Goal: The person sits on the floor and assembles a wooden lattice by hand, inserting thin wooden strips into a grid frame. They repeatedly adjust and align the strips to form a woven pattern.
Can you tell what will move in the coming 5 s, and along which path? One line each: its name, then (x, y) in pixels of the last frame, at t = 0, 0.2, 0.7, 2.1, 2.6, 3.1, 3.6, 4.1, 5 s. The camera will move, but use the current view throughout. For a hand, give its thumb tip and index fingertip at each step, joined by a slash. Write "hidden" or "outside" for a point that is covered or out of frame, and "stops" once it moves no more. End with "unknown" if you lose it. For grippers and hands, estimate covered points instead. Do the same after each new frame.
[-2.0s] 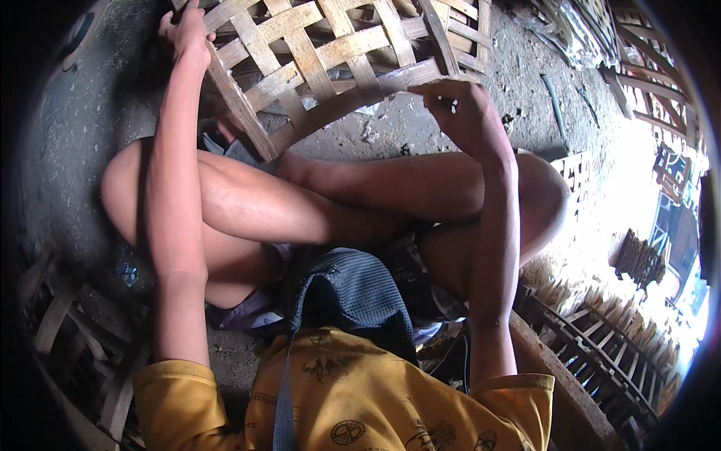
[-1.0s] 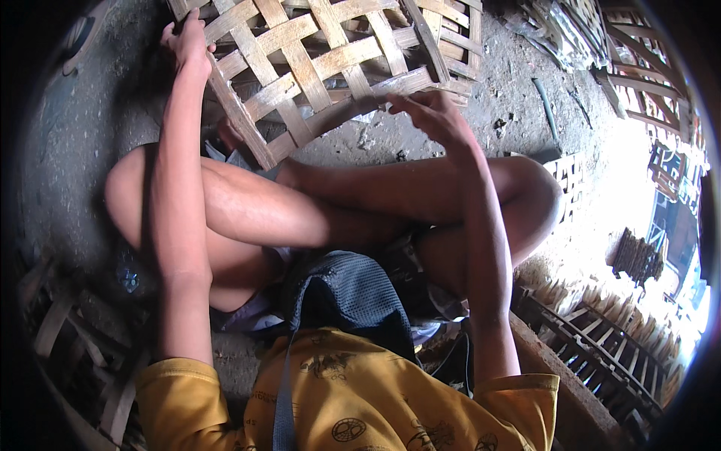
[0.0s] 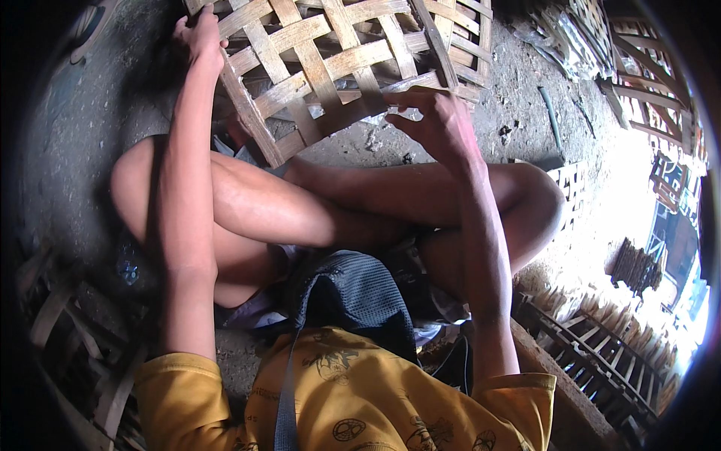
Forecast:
woven wooden lattice panel: (315, 43) (326, 41) (316, 41) (314, 41) (313, 37) (311, 35) (308, 31) (303, 31) (311, 35)
small thin wooden stick: (394, 107) (403, 109) (409, 104) (416, 100) (418, 103) (405, 96) (398, 88) (422, 79) (397, 101)
right hand: (396, 116)/(391, 97) (398, 114)/(391, 99) (413, 109)/(411, 106) (422, 105)/(420, 99) (429, 117)/(426, 120) (402, 102)/(411, 102) (411, 90)/(423, 94) (420, 84)/(431, 91) (404, 101)/(409, 106)

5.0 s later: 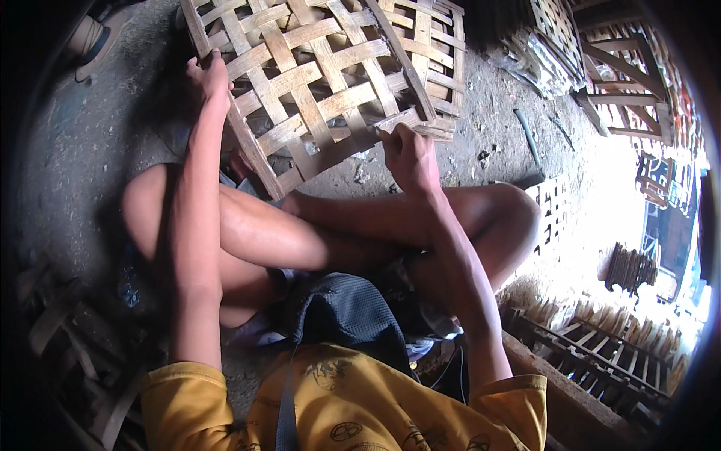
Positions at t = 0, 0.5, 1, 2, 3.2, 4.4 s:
woven wooden lattice panel: (304, 72) (305, 68) (303, 66) (305, 59) (301, 59) (310, 55)
small thin wooden stick: (383, 132) (387, 128) (395, 126) (396, 125) (401, 112) (405, 134)
right hand: (389, 132)/(394, 136) (391, 124)/(395, 133) (389, 123)/(398, 133) (397, 120)/(403, 130) (417, 115)/(415, 114) (413, 130)/(412, 132)

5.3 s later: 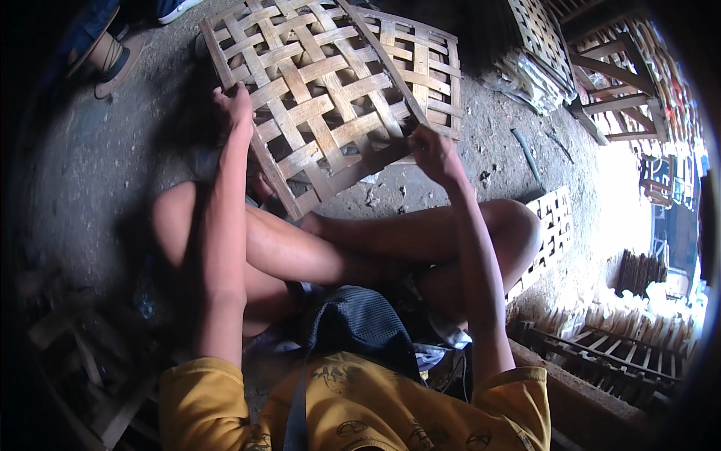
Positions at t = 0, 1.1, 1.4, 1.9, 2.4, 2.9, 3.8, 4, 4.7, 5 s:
woven wooden lattice panel: (314, 92) (325, 92) (328, 90) (331, 99) (344, 98) (335, 98) stops
small thin wooden stick: (406, 141) (382, 171) (379, 164) (378, 176) (387, 182) (385, 185) (381, 178) (382, 185) (372, 163) (381, 180)
right hand: (420, 140)/(420, 139) (387, 188)/(388, 171) (367, 198)/(371, 174) (372, 213)/(387, 177) (394, 211)/(384, 185) (386, 198)/(385, 181) (387, 185)/(386, 178) (389, 200)/(388, 187) (376, 174)/(374, 166) (386, 194)/(385, 181)

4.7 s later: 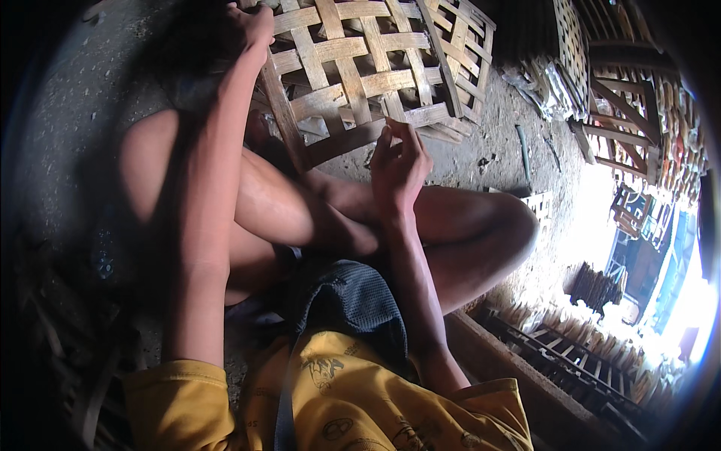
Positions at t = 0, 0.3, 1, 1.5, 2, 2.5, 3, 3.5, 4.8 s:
small thin wooden stick: (388, 122) (394, 142) (396, 148) (401, 152) (397, 151) (396, 146) (384, 123) (391, 150) (391, 126)
right hand: (389, 134)/(388, 126) (397, 158)/(397, 145) (404, 167)/(406, 164) (402, 170)/(408, 168) (397, 172)/(400, 169) (393, 165)/(396, 163) (394, 141)/(394, 138) (394, 169)/(398, 168) (394, 143)/(396, 141)

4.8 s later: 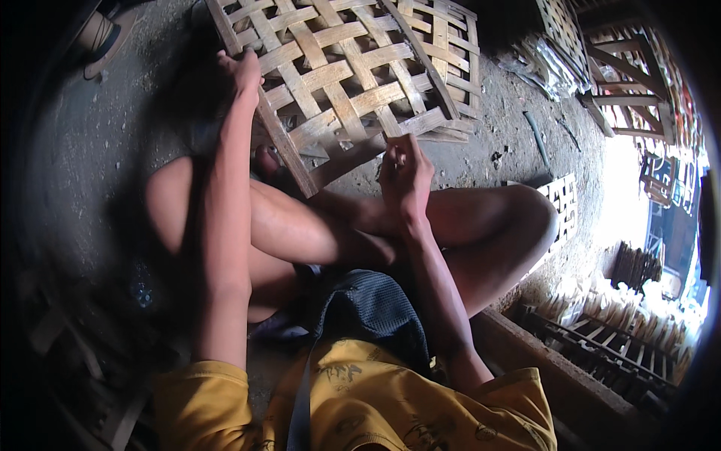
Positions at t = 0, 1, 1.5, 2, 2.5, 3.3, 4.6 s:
small thin wooden stick: (386, 139) (390, 166) (358, 136) (271, 81) (276, 104) (308, 109) (294, 109)
right hand: (393, 154)/(394, 152) (395, 174)/(397, 171) (368, 155)/(362, 137) (295, 90)/(284, 84) (301, 113)/(285, 104) (319, 108)/(308, 104) (313, 114)/(299, 109)

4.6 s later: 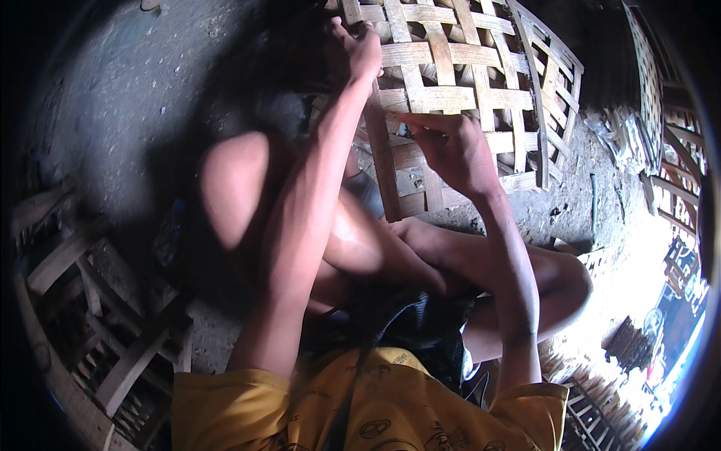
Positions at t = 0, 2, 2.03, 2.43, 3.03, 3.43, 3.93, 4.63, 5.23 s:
woven wooden lattice panel: (446, 72) (442, 97) (441, 95) (440, 97) (441, 96) (439, 99) (436, 94) (437, 75) (493, 80)
small thin wooden stick: (397, 116) (397, 153) (396, 151) (378, 145) (384, 121) (381, 136) (390, 152) (418, 190) (507, 122)
left hand: (369, 20)/(332, 18) (362, 23)/(330, 17) (363, 24)/(327, 19) (361, 23)/(320, 18) (361, 24)/(328, 20) (355, 25)/(317, 20) (359, 24)/(319, 20) (343, 19)/(345, 24) (384, 13)/(401, 27)
right hand: (417, 129)/(402, 117) (430, 168)/(412, 155) (430, 166)/(409, 154) (404, 164)/(387, 149) (416, 147)/(395, 128) (415, 154)/(389, 139) (422, 163)/(395, 158) (449, 203)/(426, 186) (521, 152)/(511, 122)

